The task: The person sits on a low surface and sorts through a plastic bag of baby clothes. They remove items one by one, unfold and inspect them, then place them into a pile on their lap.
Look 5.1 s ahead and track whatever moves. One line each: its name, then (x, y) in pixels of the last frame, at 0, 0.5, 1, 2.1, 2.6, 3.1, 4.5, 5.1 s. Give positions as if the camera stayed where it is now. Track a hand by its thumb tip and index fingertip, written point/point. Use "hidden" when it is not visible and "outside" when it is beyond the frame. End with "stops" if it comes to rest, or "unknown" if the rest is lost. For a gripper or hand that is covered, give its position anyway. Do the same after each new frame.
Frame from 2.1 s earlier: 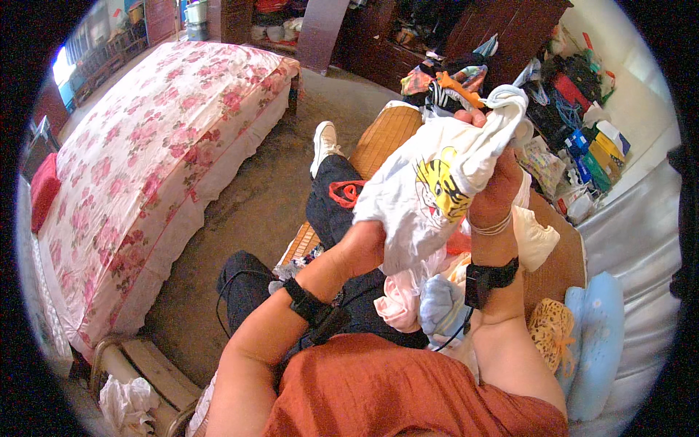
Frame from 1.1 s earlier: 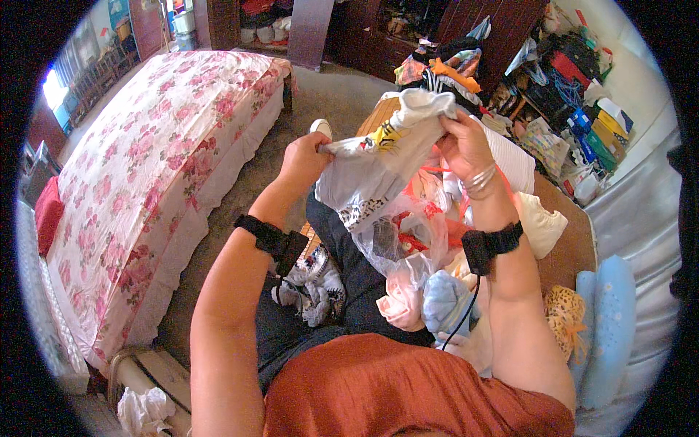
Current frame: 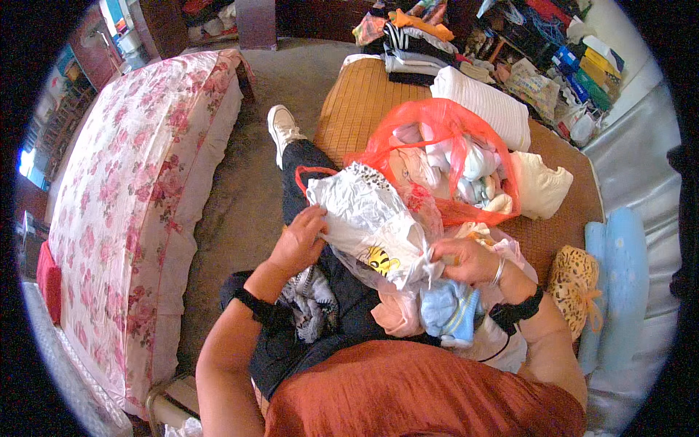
white tiger-print baby shirt: (369, 227) (372, 236) (376, 245) (355, 220) (350, 230) (353, 225) (351, 221) (336, 201)
left hand: (316, 234)/(323, 224) (397, 241)/(401, 217) (353, 196)/(355, 189) (350, 229)/(359, 230) (331, 226)/(351, 226) (335, 239)/(341, 249) (307, 246)/(312, 220) (296, 201)/(306, 188)
right hand: (440, 268)/(433, 260) (437, 295)/(425, 293) (436, 304)/(425, 300) (363, 182)/(362, 171) (337, 218)/(328, 196) (360, 175)/(341, 172) (397, 239)/(385, 207) (371, 189)/(373, 177)

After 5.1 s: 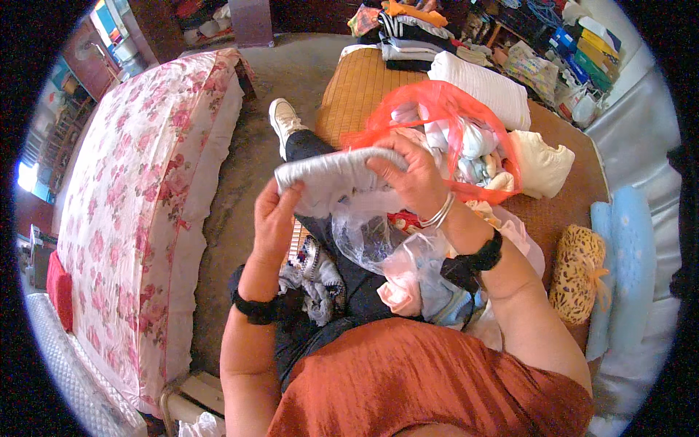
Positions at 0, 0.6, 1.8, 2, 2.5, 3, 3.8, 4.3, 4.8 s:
white tiger-print baby shirt: (336, 180) (360, 240) (380, 281) stops
red embroidered baby bib with strings: (404, 221) (404, 221) (404, 221) (398, 221) (425, 186) (416, 198) (463, 176) (385, 221) (346, 203)
cream patterned baby cloth: hidden hidden hidden hidden (418, 190) (401, 199) (486, 180) (423, 229) (401, 214)
clear plastic bag: (377, 232) (377, 232) (378, 199) (373, 199) (371, 190) (373, 187) (395, 181) stops
left hand: (299, 183)/(308, 171) (320, 214)/(332, 217) (391, 243)/(382, 238) (392, 251)/(385, 244) (394, 238)/(389, 227) (398, 236)/(395, 211) (404, 260)/(401, 236) (370, 220)/(374, 211) (314, 211)/(326, 195)
right hand: (370, 168)/(372, 157) (390, 207)/(384, 211) (417, 222)/(415, 219) (407, 225)/(407, 216) (450, 191)/(434, 175) (442, 183)/(429, 178) (503, 167)/(457, 155) (436, 195)/(421, 185) (477, 180)/(475, 174)

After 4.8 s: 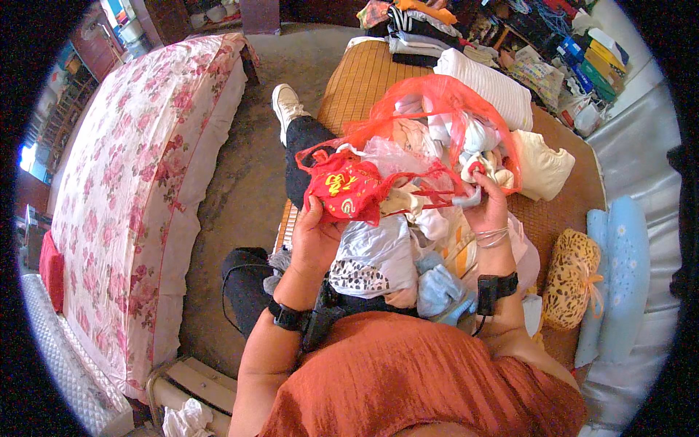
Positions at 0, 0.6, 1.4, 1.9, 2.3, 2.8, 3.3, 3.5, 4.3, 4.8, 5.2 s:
red embroidered baby bib with strings: (345, 188) (323, 223) (381, 183) (462, 175) (559, 176) (582, 88) (277, 225) (247, 251) (293, 224) (301, 221) (287, 226)
cream patterned baby cloth: (400, 202) (401, 215) (402, 237) (380, 212) (369, 197) (379, 199) (392, 201) stops
left hand: (312, 194)/(326, 179) (304, 221)/(317, 194) (359, 160)/(386, 156) (376, 197)/(372, 171) (360, 174)/(356, 158) (399, 196)/(410, 182) (228, 198)/(288, 161) (182, 214)/(233, 165) (233, 208)/(252, 205) (232, 215)/(265, 209) (263, 234)/(275, 216)
right hand: (478, 173)/(476, 167) (504, 174)/(501, 169) (404, 215)/(396, 180) (504, 146)/(491, 139) (581, 167)/(570, 152) (599, 76)/(575, 50) (296, 296)/(276, 287) (303, 284)/(284, 269) (338, 164)/(331, 172) (336, 163)/(330, 163) (326, 190)/(307, 189)

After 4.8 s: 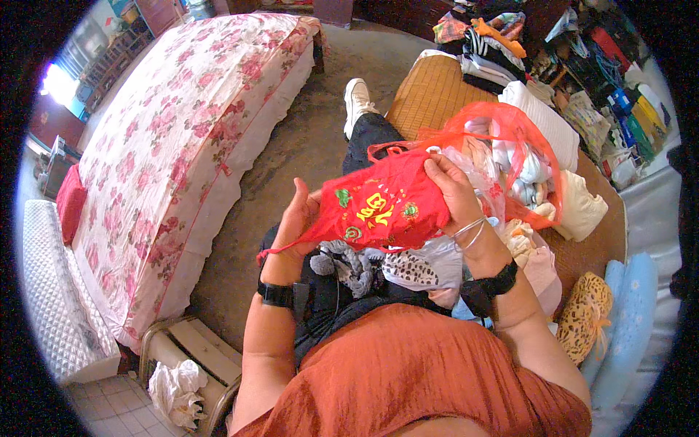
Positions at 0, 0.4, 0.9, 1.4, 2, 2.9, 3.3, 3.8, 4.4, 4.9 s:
red embroidered baby bib with strings: (380, 205) (364, 207) (370, 208) (443, 179) (454, 194) (465, 199) (448, 159) (433, 170) (419, 151) (411, 119)
left hand: (312, 184)/(343, 187) (337, 210)/(349, 196) (308, 202)/(329, 197) (326, 231)/(331, 228) (417, 217)/(406, 210) (416, 190)/(436, 179) (410, 137)/(428, 126) (398, 97)/(398, 95) (416, 138)/(411, 130) (373, 113)/(398, 100)
right hand: (428, 161)/(421, 160) (416, 182)/(395, 177) (431, 179)/(420, 175) (472, 166)/(463, 154) (493, 195)/(489, 182) (511, 174)/(502, 158) (486, 145)/(491, 123) (437, 181)/(426, 168) (442, 131)/(441, 116) (424, 165)/(422, 142)

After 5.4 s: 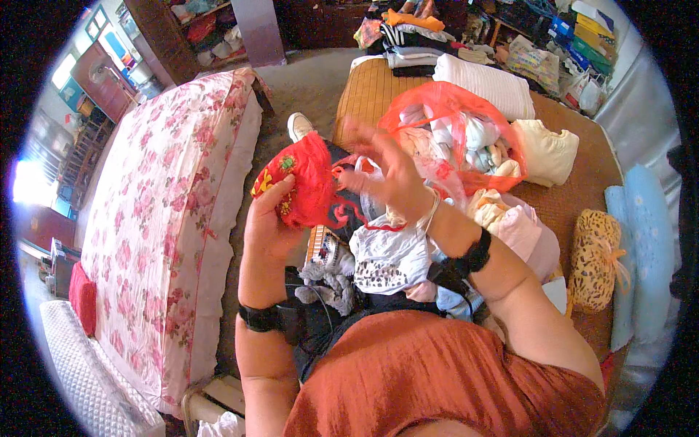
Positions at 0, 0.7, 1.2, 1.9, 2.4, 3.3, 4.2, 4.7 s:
red embroidered baby bib with strings: (297, 180) (242, 168) (345, 209) (352, 243) (357, 252) (398, 254) stops
pale yellow baby bib with lettering: hidden hidden hidden hidden (405, 208) (412, 212) (371, 201) (369, 211)
small white baby garment: (443, 221) (443, 221) (443, 221) (443, 221) (435, 220) (449, 184) (428, 193) (425, 207)
left hand: (290, 177)/(303, 162) (247, 180)/(247, 160) (336, 215)/(329, 192) (347, 250)/(344, 221) (358, 253)/(363, 238) (397, 244)/(380, 216) (357, 210)/(368, 197) (340, 210)/(360, 197)
right hand: (342, 188)/(334, 144) (359, 215)/(352, 227) (345, 202)/(338, 193) (341, 211)/(329, 210) (414, 200)/(420, 192) (458, 159)/(443, 158) (467, 164)/(454, 164) (445, 194)/(446, 180)

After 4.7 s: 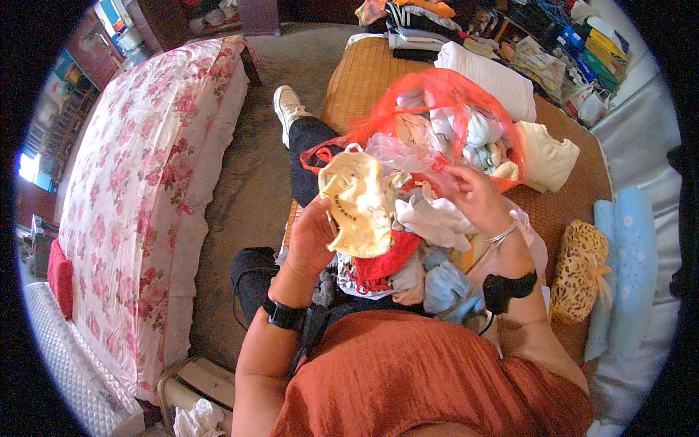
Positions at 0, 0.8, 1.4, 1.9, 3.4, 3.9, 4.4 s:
pale yellow baby bib with lettering: (358, 203) (359, 235) (359, 235) (358, 223) (363, 241) (345, 238) (266, 258)
left hand: (325, 200)/(348, 186) (336, 205)/(348, 206) (315, 203)/(325, 218) (312, 210)/(328, 209) (331, 208)/(339, 214) (312, 202)/(312, 205) (297, 227)/(297, 197)
right hand: (443, 193)/(445, 176) (363, 209)/(368, 224) (373, 200)/(371, 216) (393, 178)/(375, 181) (386, 198)/(383, 206) (353, 252)/(360, 246) (293, 285)/(270, 254)

